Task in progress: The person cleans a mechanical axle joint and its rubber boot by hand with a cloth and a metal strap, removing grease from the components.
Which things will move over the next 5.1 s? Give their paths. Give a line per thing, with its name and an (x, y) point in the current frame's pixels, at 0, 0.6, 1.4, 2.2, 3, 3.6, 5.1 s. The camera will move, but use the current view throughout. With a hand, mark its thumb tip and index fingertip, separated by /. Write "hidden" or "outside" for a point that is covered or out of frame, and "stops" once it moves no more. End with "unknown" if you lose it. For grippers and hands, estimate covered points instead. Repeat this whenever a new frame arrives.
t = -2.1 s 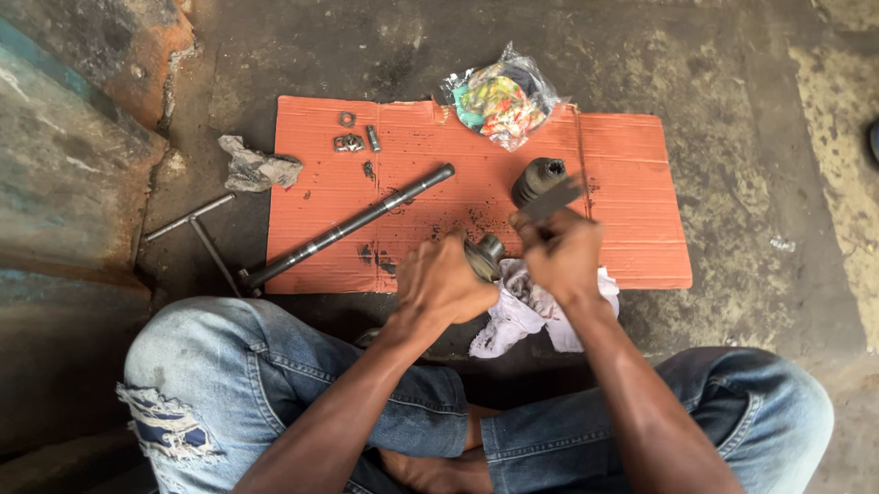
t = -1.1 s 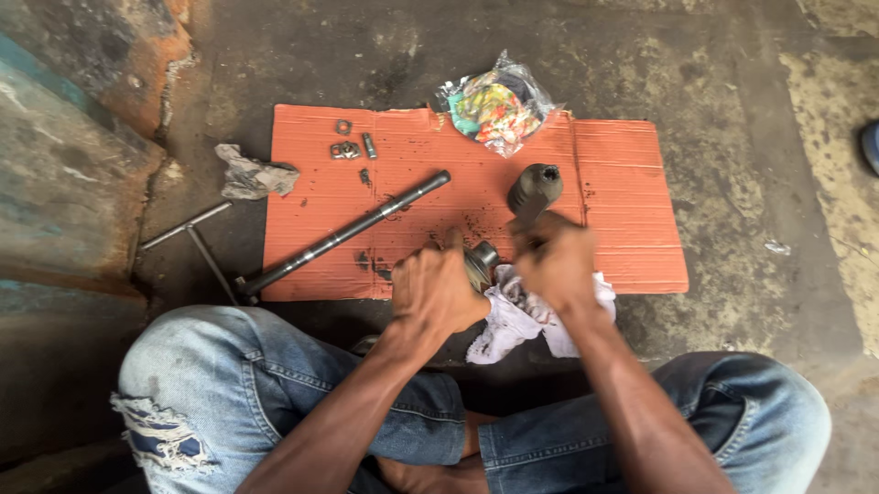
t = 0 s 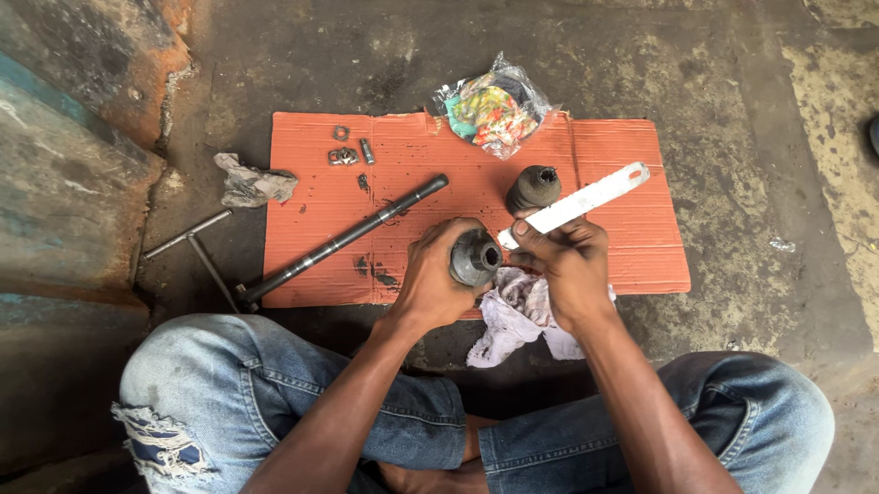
axle joint with rubber boot: (474, 258) (476, 260) (479, 267) (480, 281) (471, 296) (469, 261) (469, 256)
flat metal strap: (574, 204) (562, 200) (557, 178) (550, 171) (543, 184) (537, 200) (565, 210)
left hand: (488, 281)/(482, 232) (481, 278)/(481, 239) (467, 311)/(491, 250) (479, 307)/(503, 250) (463, 302)/(507, 290) (480, 300)/(476, 256) (482, 265)/(467, 226)
right hand: (522, 226)/(523, 228) (498, 242)/(500, 234) (507, 229)/(506, 224) (506, 226)/(508, 226) (510, 258)/(510, 252) (497, 254)/(496, 246) (519, 213)/(513, 225)

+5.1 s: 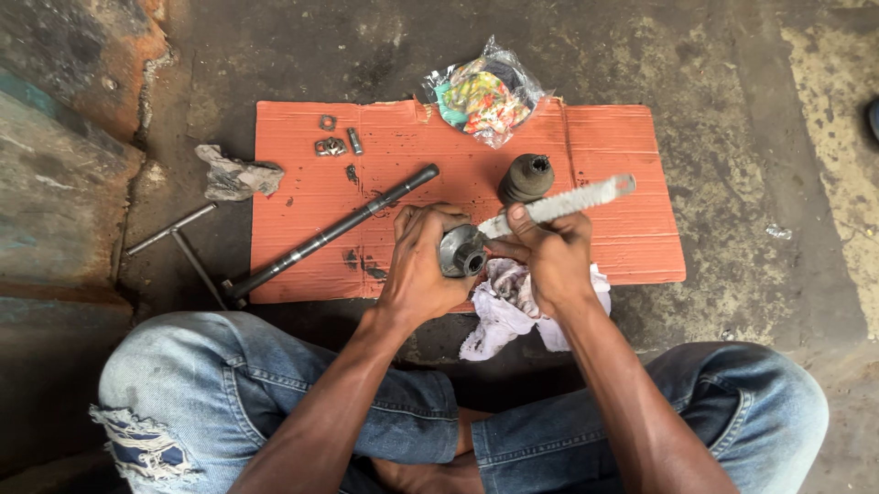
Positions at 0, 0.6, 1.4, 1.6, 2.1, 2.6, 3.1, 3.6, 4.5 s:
axle joint with rubber boot: (460, 252) (460, 253) (474, 278) (470, 277) (470, 277) (472, 267) (461, 250) (457, 240) (441, 246)
flat metal strap: (558, 206) (553, 213) (525, 214) (520, 220) (516, 221) (524, 209) (545, 223) (541, 216) (590, 195)
left hand: (473, 262)/(458, 223) (479, 261)/(455, 223) (457, 295)/(471, 268) (450, 298)/(452, 284) (445, 302)/(446, 291) (453, 295)/(448, 285) (468, 279)/(457, 243) (480, 272)/(462, 238) (446, 218)/(456, 222)
right hand: (511, 209)/(505, 221) (512, 209)/(507, 222) (479, 253)/(477, 249) (475, 259)/(474, 253) (472, 257)/(473, 254) (476, 239)/(475, 240) (494, 231)/(497, 236) (488, 239)/(488, 239) (535, 194)/(524, 209)

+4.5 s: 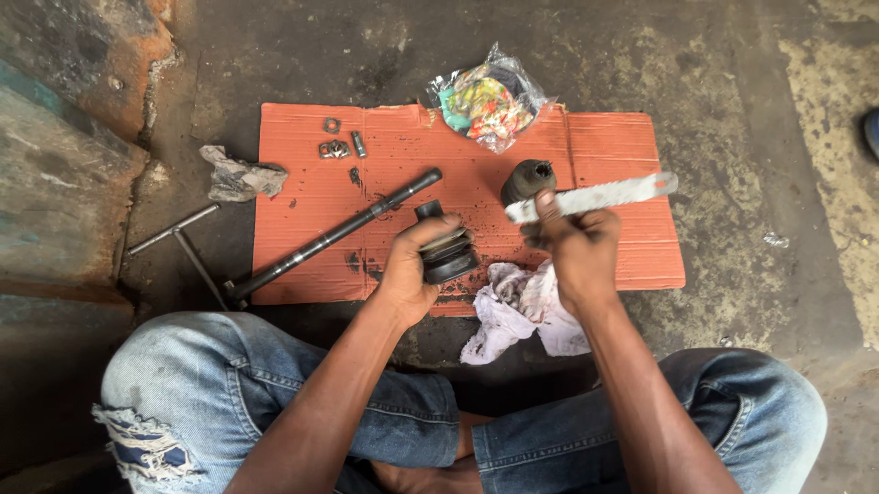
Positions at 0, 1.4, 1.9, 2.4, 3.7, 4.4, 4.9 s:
axle joint with rubber boot: (444, 247) (462, 260) (463, 263) (459, 260) (467, 261) (468, 251) (458, 250)
flat metal strap: (592, 198) (556, 246) (549, 244) (569, 236) (550, 239) stops
left hand: (449, 219)/(458, 223) (444, 205)/(480, 236) (443, 210)/(479, 236) (436, 204)/(475, 236) (442, 210)/(472, 229) (447, 215)/(466, 221) (456, 211)/(452, 215)
right hand: (538, 196)/(526, 211) (493, 235)/(497, 228) (496, 232)/(499, 229) (511, 226)/(514, 227) (498, 231)/(503, 232) (502, 229)/(507, 226) (495, 240)/(503, 234)

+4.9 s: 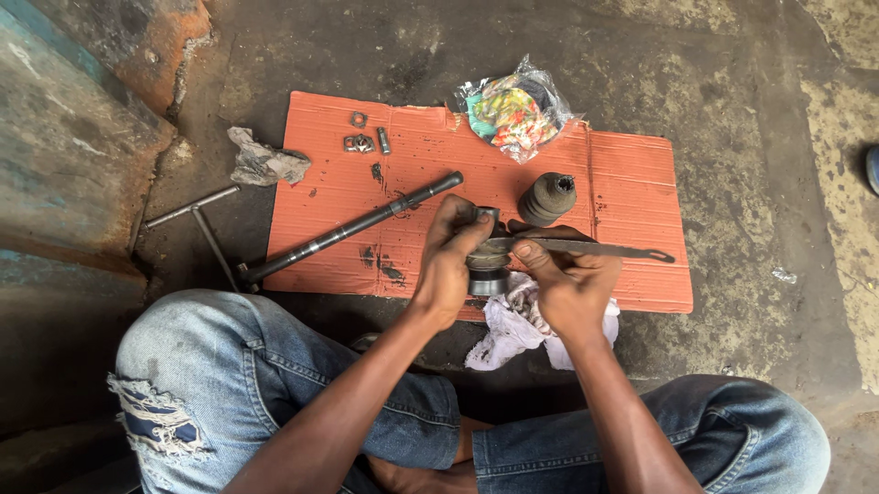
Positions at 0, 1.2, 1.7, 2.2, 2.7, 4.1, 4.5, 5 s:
axle joint with rubber boot: (485, 255) (472, 259) (473, 252) (471, 250) (455, 249) (466, 270) (471, 266) (481, 271)
flat metal strap: (580, 248) (552, 214) (560, 209) (563, 216) (545, 246) (531, 265) stops
left hand: (487, 216)/(481, 221) (482, 227)/(480, 230) (487, 225)/(481, 225) (480, 218)/(475, 222) (455, 202)/(457, 214) (493, 234)/(491, 243) (491, 225)/(488, 233) (501, 232)/(496, 242)
right hand: (523, 248)/(531, 243) (504, 237)/(500, 241) (508, 233)/(502, 239) (510, 234)/(507, 243) (562, 247)/(528, 211) (521, 278)/(516, 264) (518, 278)/(515, 262) (525, 285)/(527, 269)

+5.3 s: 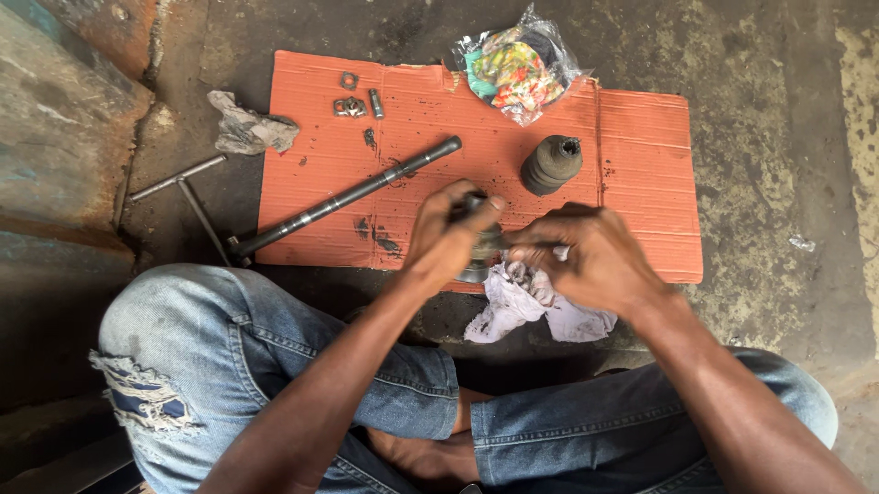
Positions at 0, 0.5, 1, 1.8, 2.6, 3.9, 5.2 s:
axle joint with rubber boot: (478, 243) (471, 233) (477, 242) (472, 242) (470, 242) (440, 215) (475, 227)
flat metal strap: (529, 246) (531, 240) (534, 240) (540, 240) (549, 249) (592, 214) (617, 228)
white cloth: (536, 303) (536, 303) (536, 303) (536, 303) (536, 303) (536, 303) (497, 224)
left hand: (499, 205)/(489, 221) (478, 195)/(480, 197) (497, 208)/(488, 211) (486, 196)/(478, 205) (490, 196)/(468, 207) (434, 179)/(442, 182) (466, 197)/(472, 203)
right hand: (517, 262)/(515, 248) (534, 258)/(536, 241) (500, 261)/(496, 240) (540, 252)/(502, 251) (535, 264)/(514, 252) (592, 225)/(580, 207) (502, 232)/(503, 226)

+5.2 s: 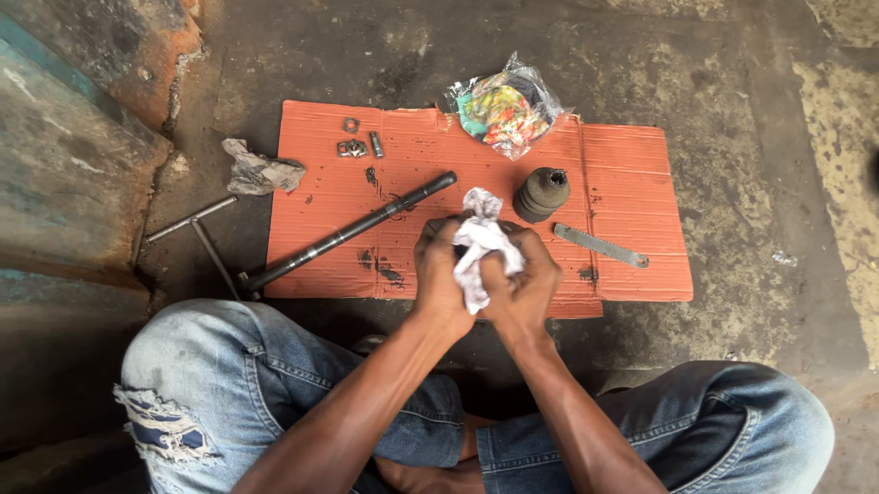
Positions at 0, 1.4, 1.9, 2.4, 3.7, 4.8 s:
axle joint with rubber boot: (467, 250) (493, 296) (469, 282) (440, 229) (459, 309) hidden
white cloth: (483, 247) (514, 262) (494, 259) (489, 238) (503, 280) (516, 266)
left hand: (456, 221)/(463, 227) (475, 271)/(488, 263) (459, 248)/(456, 251) (417, 199)/(421, 215) (478, 203)/(489, 196) (488, 284)/(484, 256)
right hand: (493, 253)/(494, 247) (494, 251)/(492, 240) (499, 253)/(490, 257) (445, 315)/(458, 257) (502, 263)/(514, 212) (509, 233)/(515, 227)

